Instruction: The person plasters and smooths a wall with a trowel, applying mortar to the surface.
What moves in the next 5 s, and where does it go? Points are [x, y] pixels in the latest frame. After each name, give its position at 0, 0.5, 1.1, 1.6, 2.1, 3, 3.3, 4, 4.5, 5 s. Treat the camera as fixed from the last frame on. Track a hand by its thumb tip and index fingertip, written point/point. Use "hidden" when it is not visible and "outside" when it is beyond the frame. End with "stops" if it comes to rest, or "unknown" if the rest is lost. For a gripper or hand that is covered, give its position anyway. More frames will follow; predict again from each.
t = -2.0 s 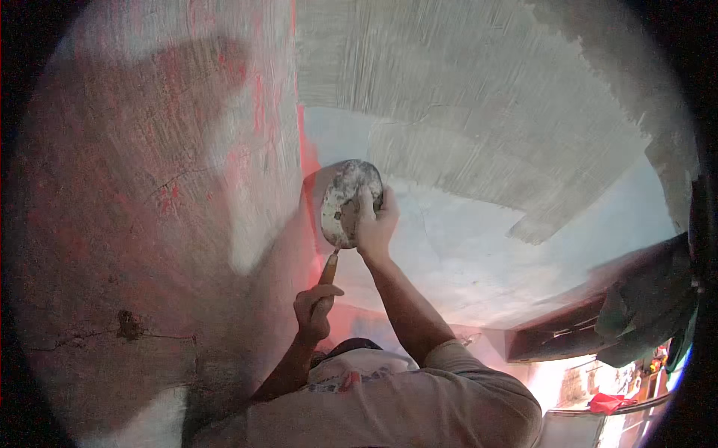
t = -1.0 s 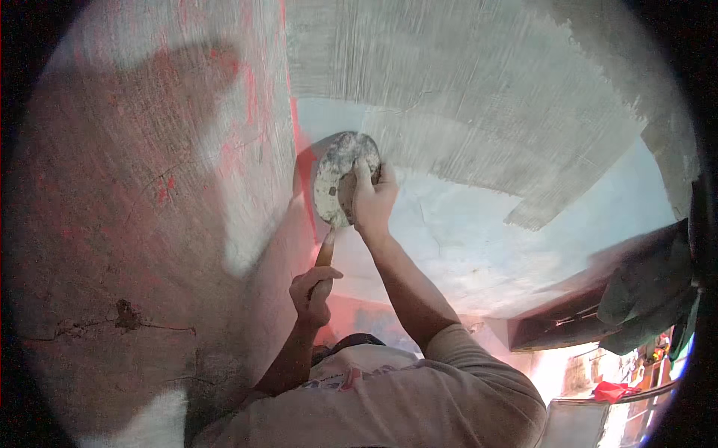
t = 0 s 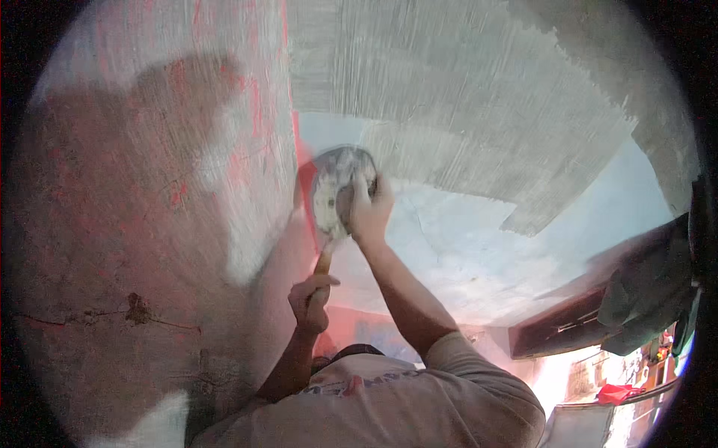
oval metal trowel with wooden handle: [337, 204] [335, 188] [338, 185] [337, 167] [337, 191] [332, 169] [338, 166] [344, 184] [376, 159] [345, 224]
left hand: [321, 285]/[333, 281] [320, 282]/[332, 279] [323, 274]/[335, 271] [322, 269]/[332, 266] [322, 275]/[334, 272] [318, 269]/[328, 266] [326, 267]/[336, 265] [330, 283]/[341, 277] [318, 254]/[325, 232] [342, 205]/[344, 195]
right hand: [358, 173]/[358, 174] [356, 167]/[357, 167] [359, 155]/[359, 153] [362, 149]/[361, 148] [358, 154]/[359, 158] [353, 146]/[354, 148] [361, 150]/[362, 148] [364, 168]/[365, 168] [398, 145]/[400, 145] [362, 194]/[361, 203]

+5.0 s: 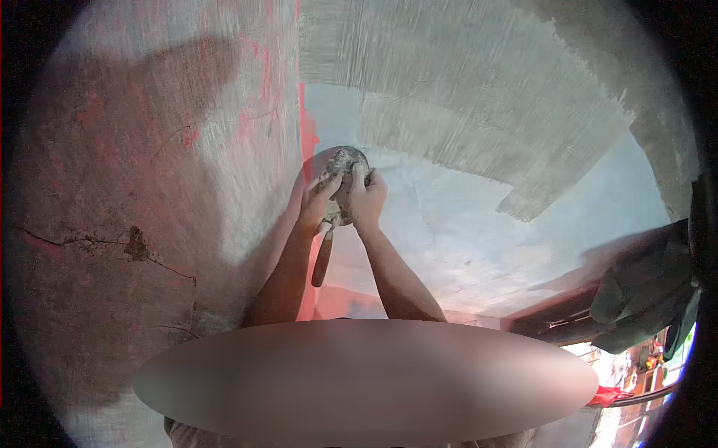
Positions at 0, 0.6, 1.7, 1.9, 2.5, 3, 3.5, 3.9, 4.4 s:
oval metal trowel with wooden handle: [341, 196] [343, 193] [341, 195] [340, 194] [340, 187] [348, 191] [345, 166] [346, 160] [344, 177]
left hand: [339, 177]/[341, 167] [337, 175]/[338, 167] [336, 178]/[337, 169] [338, 178]/[340, 170] [337, 168]/[337, 157] [340, 171]/[341, 161] [338, 155]/[340, 149] stops
right hand: [359, 167]/[357, 177] [360, 163]/[357, 173] [362, 163]/[357, 178] [362, 162]/[356, 174] [361, 155]/[356, 164] [367, 156]/[361, 170] [368, 140]/[361, 145] [366, 135]/[358, 145] [366, 143]/[360, 151]

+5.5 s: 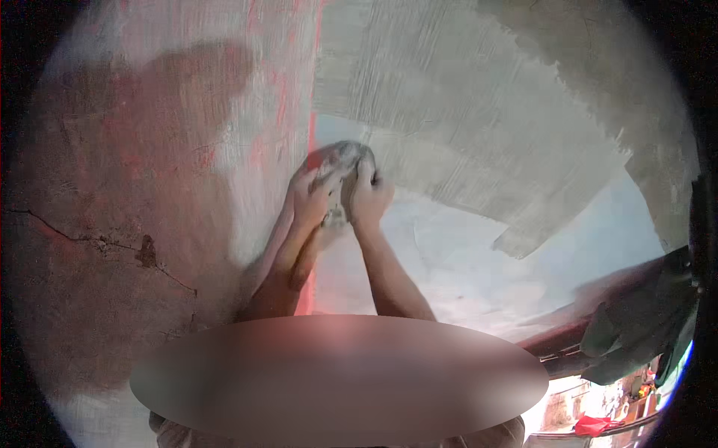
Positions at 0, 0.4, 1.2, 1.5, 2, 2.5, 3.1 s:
oval metal trowel with wooden handle: [340, 197] [337, 203] [484, 322] [476, 359] [469, 394] [444, 396] [374, 298]
left hand: [341, 168]/[343, 158] [336, 178]/[336, 163] [406, 188]/[405, 161] [417, 172]/[409, 141] [337, 318]/[334, 327] [298, 383]/[302, 386] [342, 311]/[349, 296]
right hand: [368, 157]/[360, 163] [360, 168]/[356, 174] [508, 310]/[502, 307] [497, 357]/[492, 347] [478, 391]/[473, 391] [448, 391]/[444, 384] [385, 293]/[391, 273]

